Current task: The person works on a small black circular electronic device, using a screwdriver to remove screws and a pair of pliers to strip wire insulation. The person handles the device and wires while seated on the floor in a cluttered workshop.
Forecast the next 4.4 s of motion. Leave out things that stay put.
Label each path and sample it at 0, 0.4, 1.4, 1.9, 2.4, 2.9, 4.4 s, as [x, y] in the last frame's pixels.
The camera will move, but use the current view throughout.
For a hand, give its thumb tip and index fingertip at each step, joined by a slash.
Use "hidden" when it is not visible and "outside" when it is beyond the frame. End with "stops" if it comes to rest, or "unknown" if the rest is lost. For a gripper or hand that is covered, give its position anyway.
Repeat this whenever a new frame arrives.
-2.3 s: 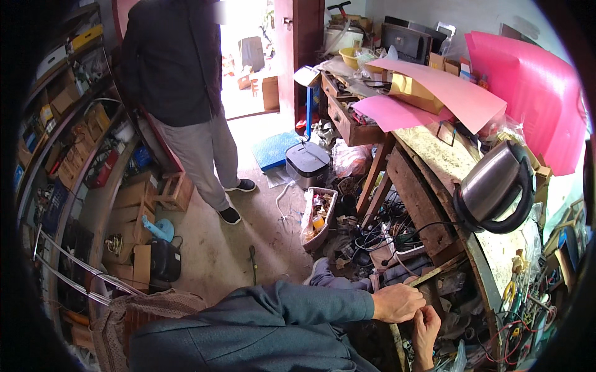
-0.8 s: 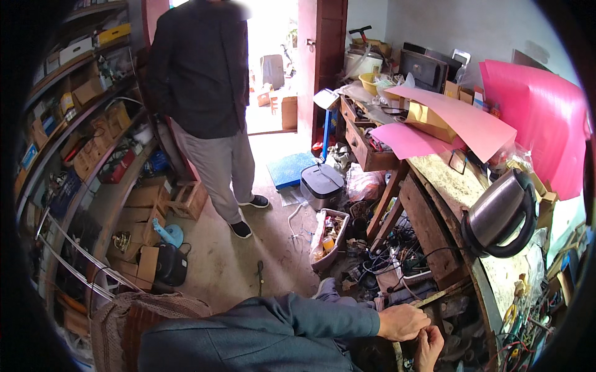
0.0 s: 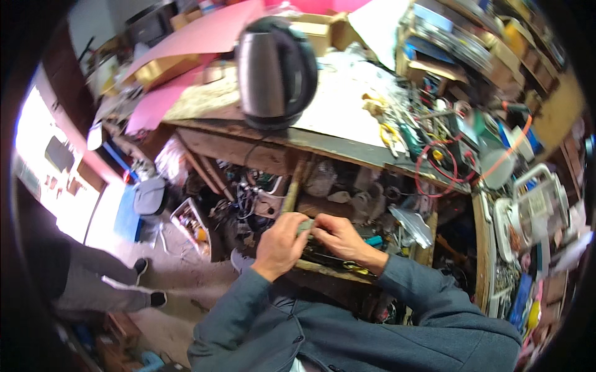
metal needle-nose pliers: hidden hidden hidden hidden [371, 120] [278, 211] [301, 228]
left hand: [307, 231]/[305, 220] [314, 197]/[308, 185] [389, 136]/[378, 132] [382, 132]/[377, 133] [370, 123]/[370, 124] [267, 212]/[288, 217] [293, 240]/[292, 228]
right hand: [314, 230]/[316, 233] [316, 225]/[315, 230] [308, 226]/[309, 222] [304, 228]/[305, 223] [310, 227]/[311, 225] [329, 206]/[324, 212] [326, 218]/[323, 225]

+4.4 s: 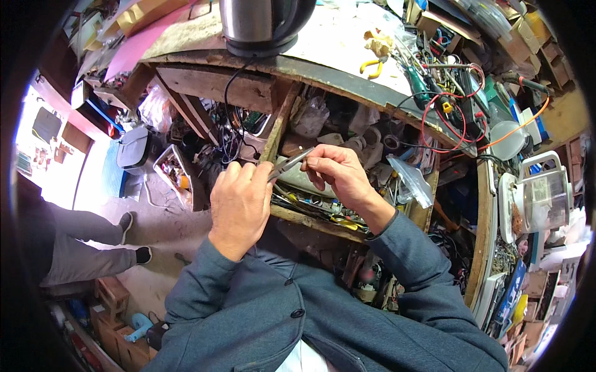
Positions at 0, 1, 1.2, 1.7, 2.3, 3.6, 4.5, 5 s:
metal needle-nose pliers: [280, 168] [242, 172] [229, 176] [230, 183] [225, 200] [221, 218] [217, 226] [208, 222]
yellow-handled cutting pliers: [374, 66] hidden hidden [380, 110] [263, 190] [247, 212] [245, 222] [237, 207]
tiny metal contact piece: [308, 153] [265, 153] [251, 155] [251, 163] [249, 186] [240, 212] hidden hidden
left hand: [271, 183]/[270, 168] [233, 190]/[223, 186] [222, 195]/[212, 192] [220, 199]/[212, 193] [215, 212]/[207, 208] [211, 228]/[205, 220] [214, 233]/[206, 234] [210, 228]/[205, 229]
right hand: [311, 158]/[306, 167] [370, 54]/[377, 49] [374, 53]/[377, 48] [392, 106]/[374, 96] [271, 194]/[276, 179] [269, 213]/[272, 210] [255, 224]/[261, 221] [246, 213]/[255, 209]

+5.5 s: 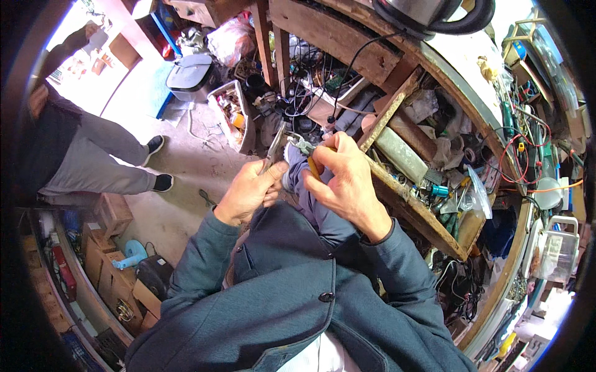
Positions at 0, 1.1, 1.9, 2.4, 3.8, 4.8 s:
metal needle-nose pliers: [274, 152] [281, 160] [285, 172] [290, 173] [288, 171] [293, 173]
yellow-handled cutting pliers: [311, 160] [338, 146] [334, 153] [337, 149] [314, 164] [318, 165]
tiny metal contact piece: hidden [301, 155] [300, 160] [305, 161] [293, 142] [297, 146]
left hand: [286, 163]/[278, 178] [288, 168]/[285, 151] [293, 181]/[291, 174] [295, 186]/[295, 176] [293, 178]/[307, 195] [302, 176]/[310, 197]
right hand: [310, 174]/[323, 169] [308, 155]/[320, 152] [305, 167]/[331, 167] [311, 160]/[330, 161] [308, 179]/[316, 173] [315, 168]/[325, 171]

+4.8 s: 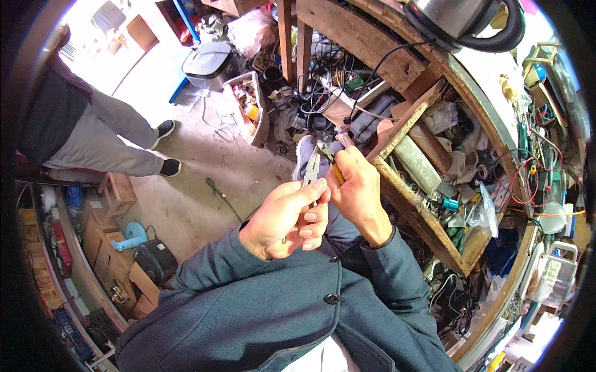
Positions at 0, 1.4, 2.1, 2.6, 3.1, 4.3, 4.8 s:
metal needle-nose pliers: [311, 173] [299, 172] [299, 172] [283, 169] [284, 168] [272, 167] [284, 166]
yellow-handled cutting pliers: [335, 167] [337, 169] [335, 169] [315, 169] [316, 162] [318, 134] [319, 134]
tiny metal contact piece: [319, 146] [314, 139] [312, 137] [292, 133] [292, 127] [282, 129] hidden
left hand: [320, 177]/[327, 199] [309, 190]/[305, 203] [312, 189]/[309, 206] [291, 187]/[293, 210] [288, 183]/[298, 214] [258, 179]/[268, 207] [267, 171]/[276, 197]
right hand: [332, 170]/[341, 174] [332, 191]/[324, 185] [333, 178]/[347, 178] [305, 197]/[318, 188] [307, 178]/[328, 173] [297, 152]/[314, 156] [293, 162]/[316, 156]

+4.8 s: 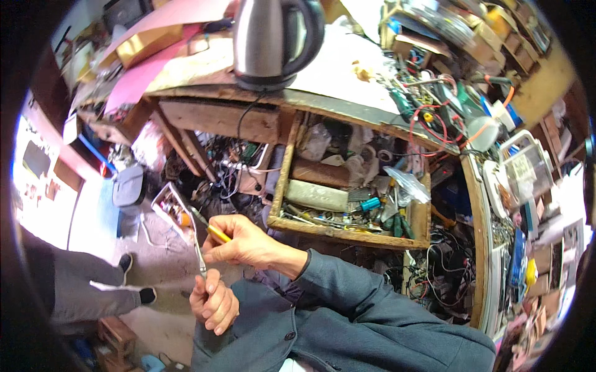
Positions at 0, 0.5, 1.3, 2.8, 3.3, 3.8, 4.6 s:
metal needle-nose pliers: [202, 265] [238, 252] [232, 227] [302, 181] [301, 178] [287, 173] hidden
yellow-handled cutting pliers: [212, 230] [262, 193] [272, 222] [508, 196] [481, 182] [300, 183] [376, 85]
left hand: [195, 273]/[207, 289] [251, 274]/[262, 269] [258, 228]/[257, 229] [316, 189]/[319, 192] [309, 183]/[313, 179] [283, 167]/[315, 176] [320, 190]/[326, 187]
right hand: [205, 259]/[219, 246] [251, 221]/[263, 213] [270, 244]/[277, 234] [505, 200]/[507, 201] [475, 178]/[471, 186] [294, 195]/[303, 189] [371, 96]/[376, 92]

